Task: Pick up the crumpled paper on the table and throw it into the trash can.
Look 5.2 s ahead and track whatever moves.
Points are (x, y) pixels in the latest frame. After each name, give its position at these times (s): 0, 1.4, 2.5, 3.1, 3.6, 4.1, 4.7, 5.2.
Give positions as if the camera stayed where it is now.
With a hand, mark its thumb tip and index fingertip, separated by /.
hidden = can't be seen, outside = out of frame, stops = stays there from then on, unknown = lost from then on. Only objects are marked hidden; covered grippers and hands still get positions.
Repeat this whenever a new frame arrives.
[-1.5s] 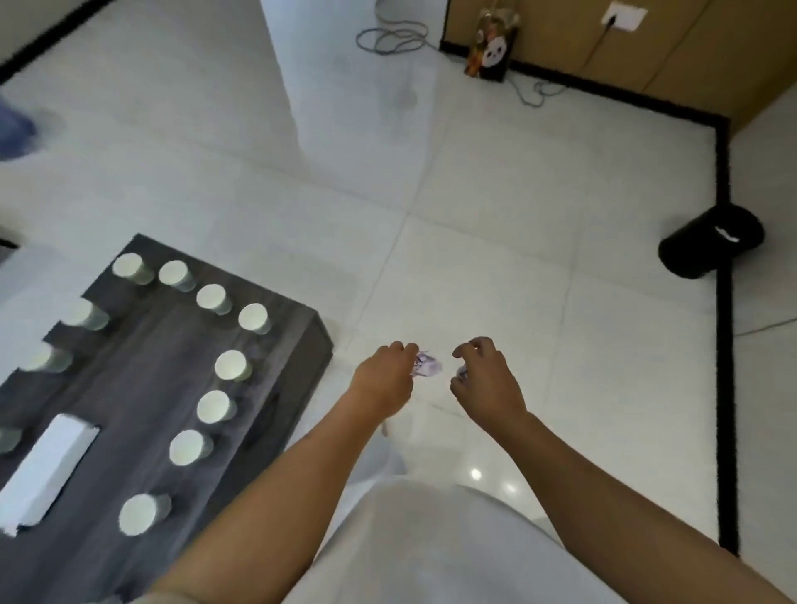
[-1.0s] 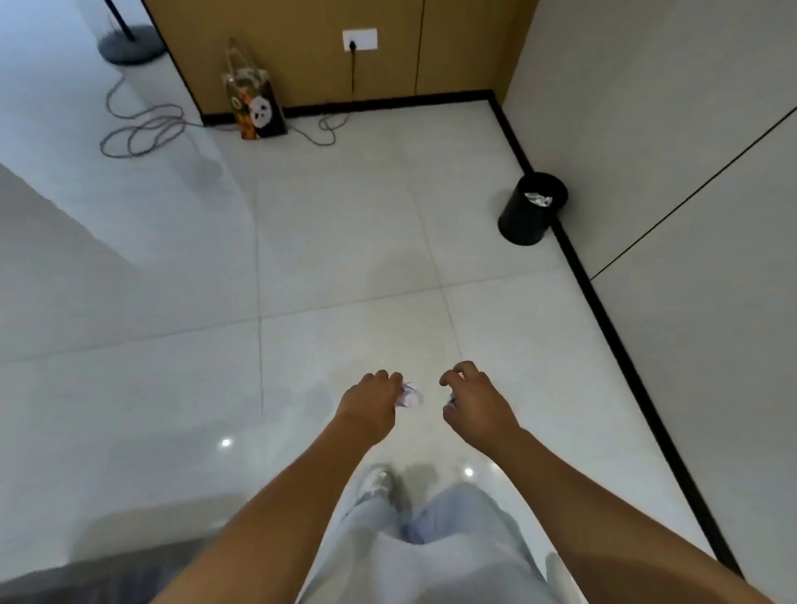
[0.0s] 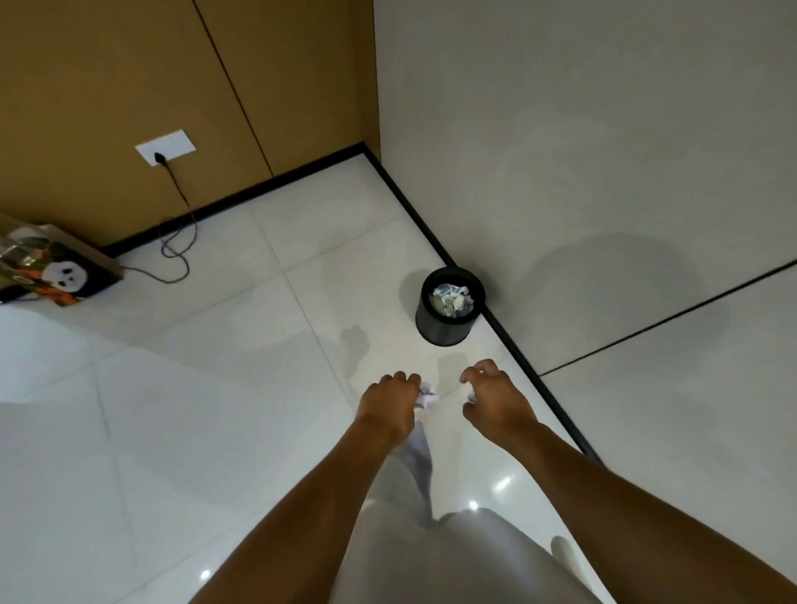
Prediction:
crumpled paper: (426, 397) (451, 268) hidden hidden hidden hidden hidden hidden
left hand: (410, 403)/(418, 377) (445, 269)/(441, 265) (378, 321)/(365, 324) outside outside unknown
right hand: (466, 400)/(461, 377) (468, 270)/(465, 261) (397, 293)/(374, 286) outside outside unknown

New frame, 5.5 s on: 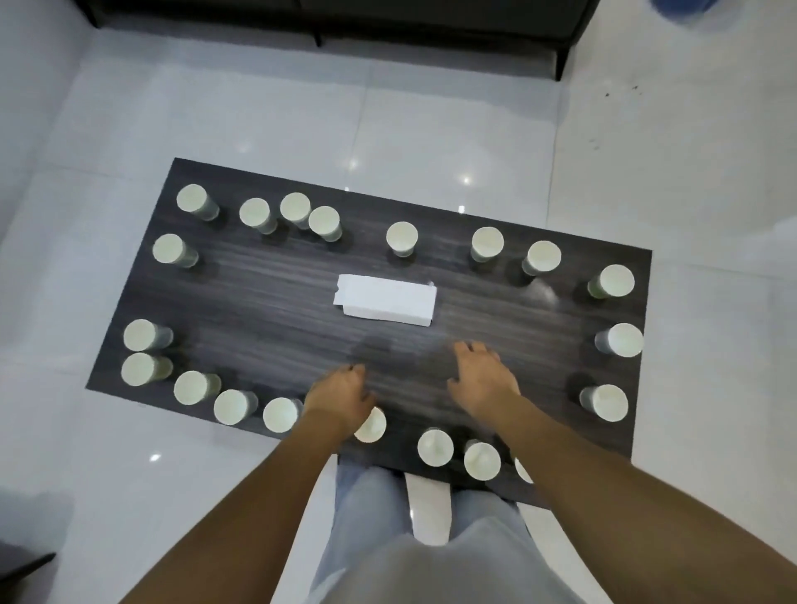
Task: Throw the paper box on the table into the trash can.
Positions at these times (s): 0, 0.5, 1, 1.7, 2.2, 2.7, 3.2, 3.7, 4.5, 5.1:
white paper box: (386, 300) (386, 300) (390, 301) (394, 366) outside outside outside outside outside outside
left hand: (371, 388)/(362, 372) (348, 321)/(346, 309) (365, 317)/(374, 276) (353, 377)/(376, 333) outside/(582, 600) outside outside outside outside outside
right hand: (450, 376)/(455, 344) (413, 318)/(418, 293) (409, 322)/(412, 281) (408, 405)/(429, 355) outside outside outside outside outside outside

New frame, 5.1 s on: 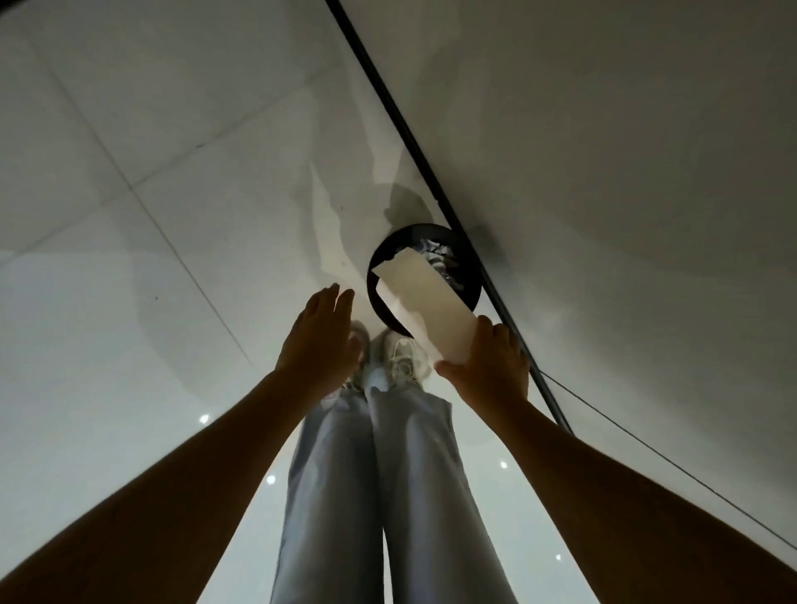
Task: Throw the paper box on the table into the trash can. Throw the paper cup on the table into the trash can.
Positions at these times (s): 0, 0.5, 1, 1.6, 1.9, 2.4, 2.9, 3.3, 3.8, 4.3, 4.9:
white paper box: (427, 303) (419, 278) (416, 272) (421, 268) stops
left hand: (360, 326)/(348, 279) (358, 310)/(350, 286) (349, 312)/(343, 290) (274, 358)/(255, 306) outside outside outside outside outside outside outside
right hand: (437, 358)/(476, 325) (409, 304)/(446, 272) (405, 300)/(440, 267) (325, 352)/(333, 284) outside/(151, 534) outside outside outside outside outside outside

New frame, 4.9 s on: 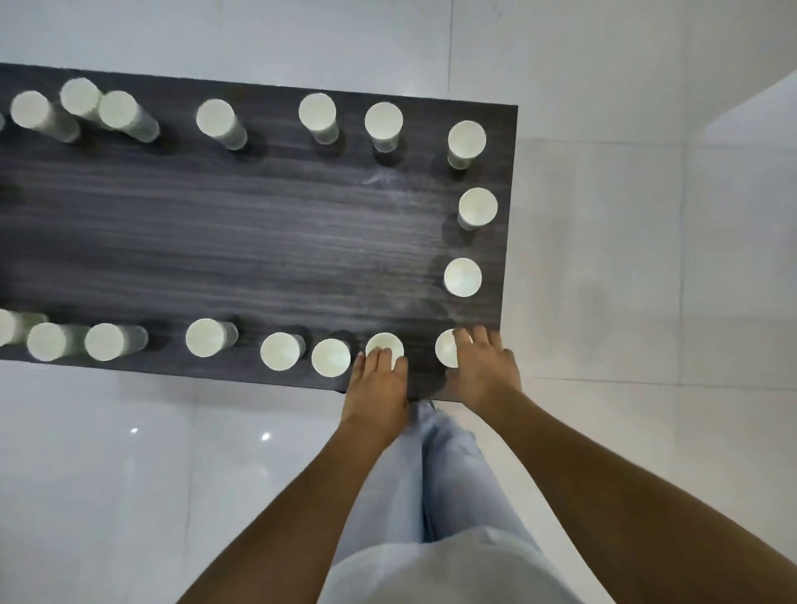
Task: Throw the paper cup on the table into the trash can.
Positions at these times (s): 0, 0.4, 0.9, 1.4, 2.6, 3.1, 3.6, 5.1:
paper cup: (450, 347) (450, 347) (460, 359) (545, 471) outside outside outside outside
paper cup: (384, 347) (384, 347) (402, 349) hidden outside outside outside hidden
left hand: (403, 384)/(402, 352) (401, 367)/(412, 327) (408, 369)/(419, 343) (473, 437)/(499, 422) outside outside outside outside
right hand: (449, 367)/(457, 329) (434, 366)/(441, 326) (451, 375)/(457, 338) (529, 489)/(558, 447) outside outside outside outside

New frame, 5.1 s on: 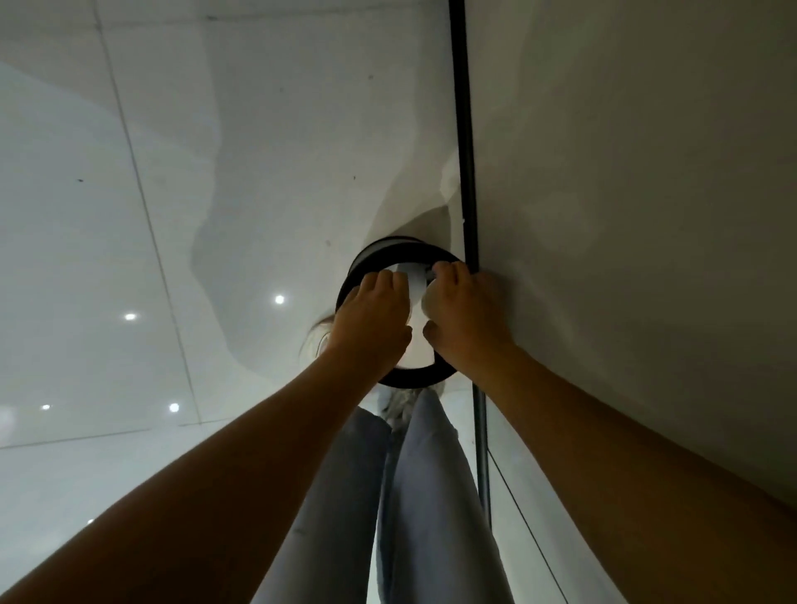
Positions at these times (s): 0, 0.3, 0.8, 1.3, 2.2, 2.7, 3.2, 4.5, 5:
left hand: (411, 325)/(400, 274) (415, 315)/(403, 262) (373, 341)/(364, 292) outside outside outside outside outside outside
right hand: (423, 319)/(434, 271) (415, 311)/(427, 264) (427, 347)/(434, 294) outside unknown

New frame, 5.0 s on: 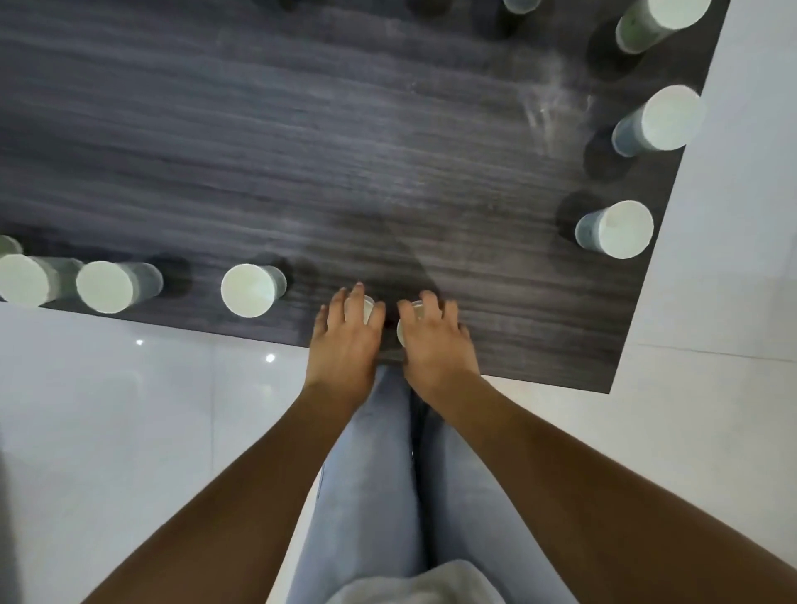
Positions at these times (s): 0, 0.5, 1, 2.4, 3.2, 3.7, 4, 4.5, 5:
paper cup: (410, 324) (447, 353) outside outside outside outside outside outside outside
paper cup: (362, 311) (376, 341) outside outside outside outside outside outside outside
left hand: (367, 352)/(375, 298) (373, 370)/(400, 313) outside outside outside outside outside outside outside
right hand: (410, 353)/(403, 299) (442, 387)/(457, 320) outside outside outside outside outside outside outside

